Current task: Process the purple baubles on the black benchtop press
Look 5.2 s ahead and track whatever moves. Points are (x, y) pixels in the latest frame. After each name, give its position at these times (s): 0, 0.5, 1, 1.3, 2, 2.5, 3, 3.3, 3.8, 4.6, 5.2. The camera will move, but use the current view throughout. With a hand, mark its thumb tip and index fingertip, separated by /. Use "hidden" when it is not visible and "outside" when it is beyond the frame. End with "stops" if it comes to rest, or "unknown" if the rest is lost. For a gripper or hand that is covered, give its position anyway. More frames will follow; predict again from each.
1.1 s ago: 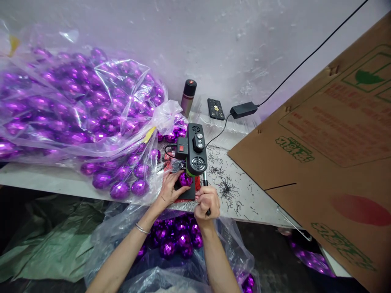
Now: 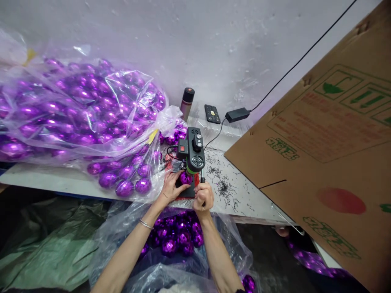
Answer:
purple faceted bauble: (185, 178) (188, 192) hidden hidden hidden hidden hidden hidden hidden hidden hidden
purple faceted bauble: (157, 156) (157, 156) (159, 154) (157, 161) (182, 179) (184, 179) (186, 179) (185, 179) (185, 180) (183, 188) hidden
black press lever handle: (203, 189) (211, 186) (210, 187) (212, 185) (214, 183) (213, 184) (211, 189) (207, 191) (206, 192) (215, 183) (211, 187)
left hand: (189, 184)/(185, 171) (170, 182)/(171, 170) (165, 158)/(159, 147) (156, 160)/(160, 158) (185, 185)/(182, 172) (188, 183)/(185, 170) (188, 186)/(185, 172) (189, 186)/(186, 173) (188, 186)/(186, 172) (186, 195)/(182, 179) (157, 170)/(153, 162)
right hand: (205, 194)/(197, 199) (211, 182)/(202, 194) (209, 185)/(202, 197) (211, 182)/(203, 194) (212, 178)/(204, 190) (211, 180)/(204, 191) (209, 186)/(201, 196) (207, 193)/(198, 199) (206, 195)/(197, 199) (214, 179)/(206, 192) (210, 185)/(202, 198)

